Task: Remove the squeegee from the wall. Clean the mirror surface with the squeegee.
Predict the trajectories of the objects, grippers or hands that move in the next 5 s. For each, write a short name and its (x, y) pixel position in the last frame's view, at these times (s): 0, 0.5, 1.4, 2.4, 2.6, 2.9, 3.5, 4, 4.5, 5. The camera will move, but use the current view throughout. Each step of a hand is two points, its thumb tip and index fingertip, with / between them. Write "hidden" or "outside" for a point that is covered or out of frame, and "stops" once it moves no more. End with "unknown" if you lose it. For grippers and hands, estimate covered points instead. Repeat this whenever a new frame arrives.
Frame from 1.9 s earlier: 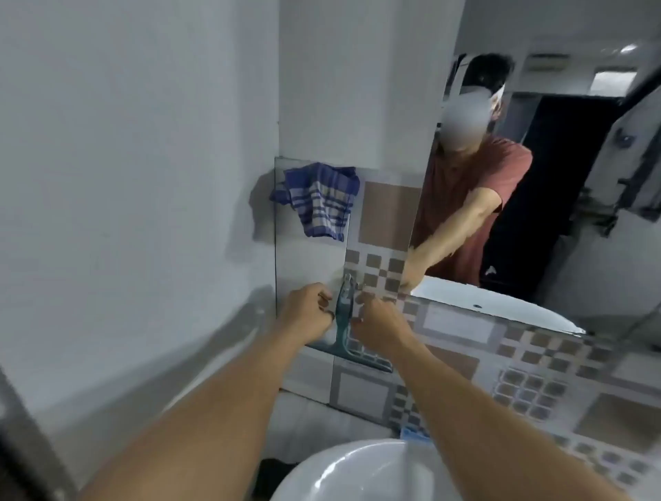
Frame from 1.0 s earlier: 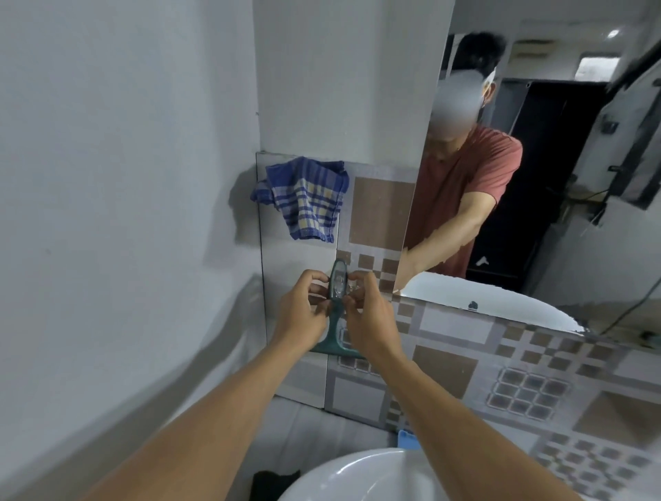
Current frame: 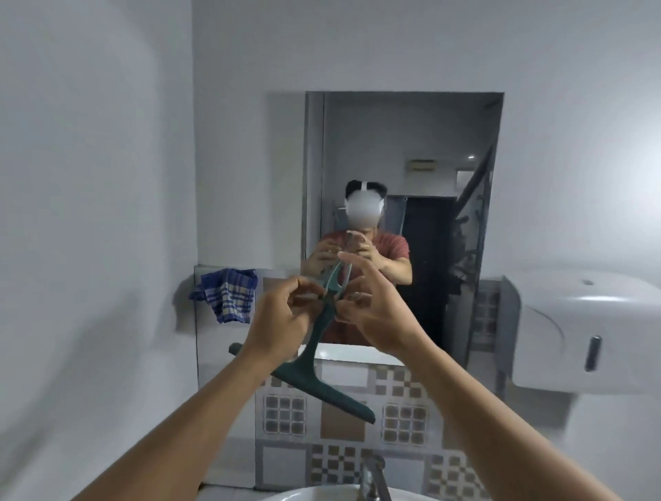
teal squeegee: (309, 353) (365, 314) (362, 188) (329, 147) (324, 147) (327, 148) (366, 153) (394, 150) (431, 144) (452, 155)
left hand: (318, 305)/(321, 294) (378, 308)/(382, 264) (352, 262)/(349, 258) (336, 290)/(336, 243) (335, 289)/(336, 242) (333, 293)/(335, 243) (333, 294)/(335, 240) (333, 295)/(335, 240) (331, 297)/(335, 242) (328, 297)/(334, 244)
right hand: (338, 306)/(338, 255) (410, 272)/(451, 215) (398, 213)/(395, 186) (362, 149)/(352, 133) (356, 146)/(346, 132) (358, 146)/(347, 133) (397, 156)/(390, 141) (426, 156)/(420, 141) (467, 156)/(463, 141) (477, 180)/(471, 169)

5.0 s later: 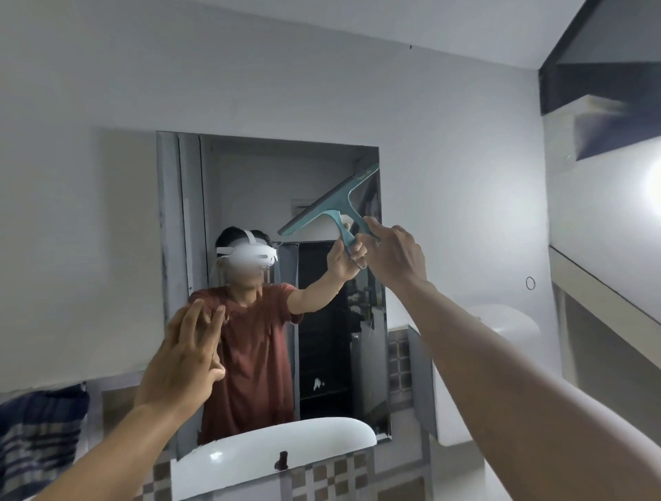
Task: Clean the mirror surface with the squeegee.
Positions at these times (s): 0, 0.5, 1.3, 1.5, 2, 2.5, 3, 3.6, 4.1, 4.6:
teal squeegee: (343, 206) (349, 224) (336, 248) (321, 256) (273, 264) (221, 275) (243, 277) (270, 279) (324, 278) (347, 292)
left hand: (212, 397)/(215, 321) (210, 392)/(214, 323) (201, 409)/(211, 342) (200, 412)/(211, 345) (196, 406)/(200, 347) (199, 406)/(200, 345) (200, 404)/(200, 345) (200, 358)/(200, 313) (201, 329)/(213, 273) (198, 331)/(210, 279)
right hand: (371, 230)/(363, 219) (362, 258)/(361, 240) (325, 276)/(327, 279) (299, 275)/(309, 278) (249, 288)/(277, 284) (209, 316)/(231, 297) (275, 304)/(273, 275) (308, 288)/(298, 265) (360, 297)/(349, 271) (371, 322)/(371, 300)

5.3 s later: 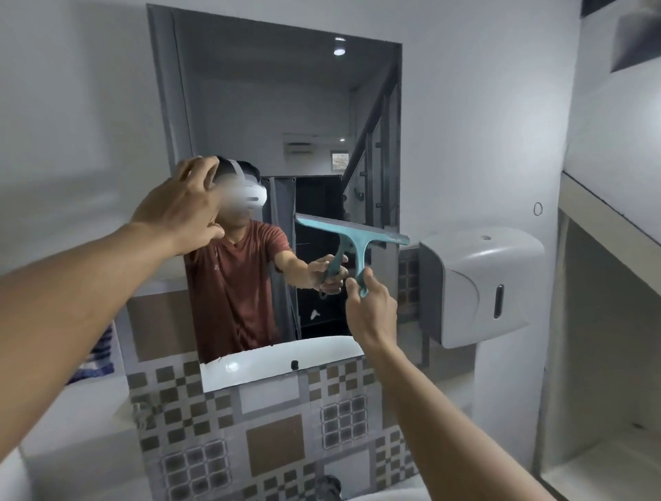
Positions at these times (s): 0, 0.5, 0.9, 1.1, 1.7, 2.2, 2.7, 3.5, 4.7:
teal squeegee: (359, 241) (321, 262) (291, 274) (284, 274) (257, 288) (288, 318) (341, 294) (368, 301) (341, 340)
left hand: (217, 239)/(227, 181) (210, 221)/(226, 175) (208, 218)/(225, 174) (201, 208)/(225, 173) (201, 210)/(226, 173) (235, 240)/(239, 192) (237, 288)/(248, 233) (242, 284)/(246, 232) (242, 283)/(247, 232)
right hand: (354, 277)/(352, 277) (299, 293)/(308, 288) (265, 309)/(275, 299) (256, 311)/(268, 298) (256, 333)/(272, 300) (325, 330)/(310, 303) (378, 312)/(367, 288) (386, 335)/(389, 314) (318, 371)/(324, 360)

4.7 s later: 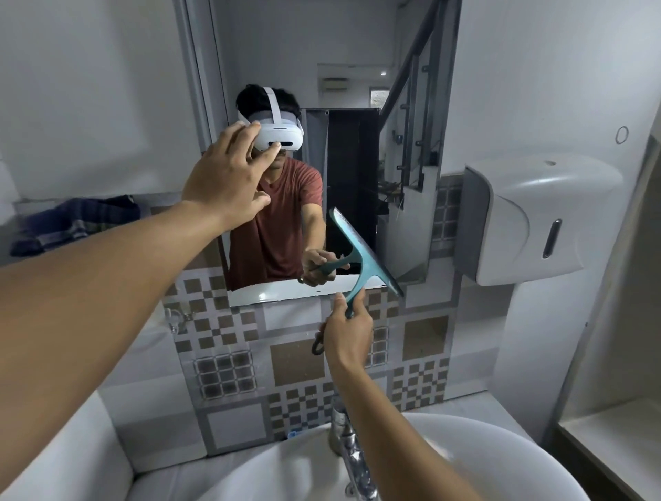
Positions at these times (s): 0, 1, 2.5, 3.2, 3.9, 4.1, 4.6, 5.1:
teal squeegee: (367, 268) (283, 292) (397, 280) (352, 303) (268, 339) (274, 358) (318, 322) (311, 359)
left hand: (265, 199)/(269, 141) (258, 207)/(263, 154) (269, 226)/(278, 172) (256, 217)/(269, 168) (249, 216)/(262, 173) (262, 239)/(270, 196) (336, 331)/(344, 303) (336, 300)/(338, 283)
right hand: (340, 295)/(348, 287) (275, 335)/(294, 304) (414, 315)/(415, 288) (332, 328)/(325, 330) (276, 371)/(273, 366) (296, 388)/(301, 367) (364, 339)/(361, 308) (371, 260)/(358, 233)

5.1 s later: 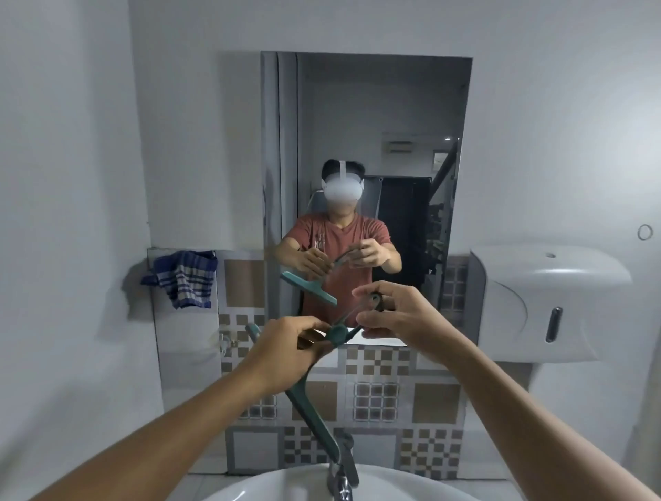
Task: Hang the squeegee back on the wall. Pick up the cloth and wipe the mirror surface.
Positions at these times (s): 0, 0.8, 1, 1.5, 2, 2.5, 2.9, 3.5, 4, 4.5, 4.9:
teal squeegee: (301, 382) (237, 429) (213, 421) (208, 391) (214, 384) stops
blue plaid cloth: (184, 277) (184, 277) (184, 277) (184, 277) (184, 277) (184, 277) (184, 277) (194, 278) (201, 263) (281, 232) (318, 194)
left hand: (332, 347)/(336, 334) (236, 372)/(242, 352) (218, 373)/(223, 351) (215, 359)/(218, 338) (219, 370)/(217, 348) (206, 369)/(211, 352) (164, 272)/(165, 272) (176, 260)/(158, 242) (182, 237)/(176, 224) (259, 193)/(259, 181) (313, 153)/(311, 145)
right hand: (359, 321)/(354, 299) (250, 346)/(244, 329) (232, 355)/(225, 335) (225, 345)/(222, 326) (228, 358)/(226, 340) (238, 354)/(232, 330) (207, 268)/(215, 261) (194, 261)/(201, 254) (213, 242)/(214, 236) (293, 199)/(292, 197) (323, 186)/(340, 161)

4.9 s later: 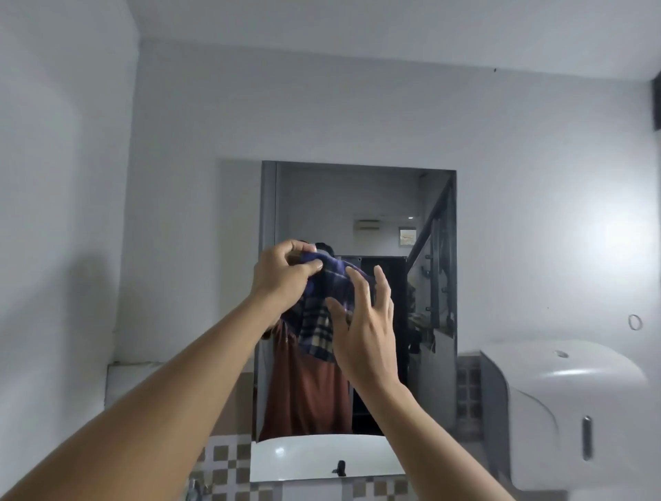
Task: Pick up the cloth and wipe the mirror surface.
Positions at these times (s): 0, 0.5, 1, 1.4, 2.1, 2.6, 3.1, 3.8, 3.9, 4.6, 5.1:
blue plaid cloth: (324, 302) (324, 244) (335, 214) (328, 210) (287, 204) (309, 189) (373, 195) (432, 216) (433, 227) (360, 237) (288, 248)
left hand: (319, 260)/(316, 251) (315, 215)/(313, 203) (324, 182)/(328, 168) (289, 275)/(278, 247) (322, 330)/(300, 274) (321, 333)/(301, 273) (320, 333)/(300, 274) (319, 332)/(301, 275) (319, 329)/(300, 275) (306, 392)/(294, 333) (297, 414)/(285, 354)
right hand: (334, 297)/(349, 268) (342, 258)/(343, 217) (321, 239)/(340, 207) (312, 228)/(323, 195) (260, 217)/(262, 190) (286, 196)/(291, 168) (352, 196)/(359, 169) (411, 213)/(422, 186) (411, 225)/(423, 198) (332, 238)/(344, 212) (269, 260)/(268, 234)

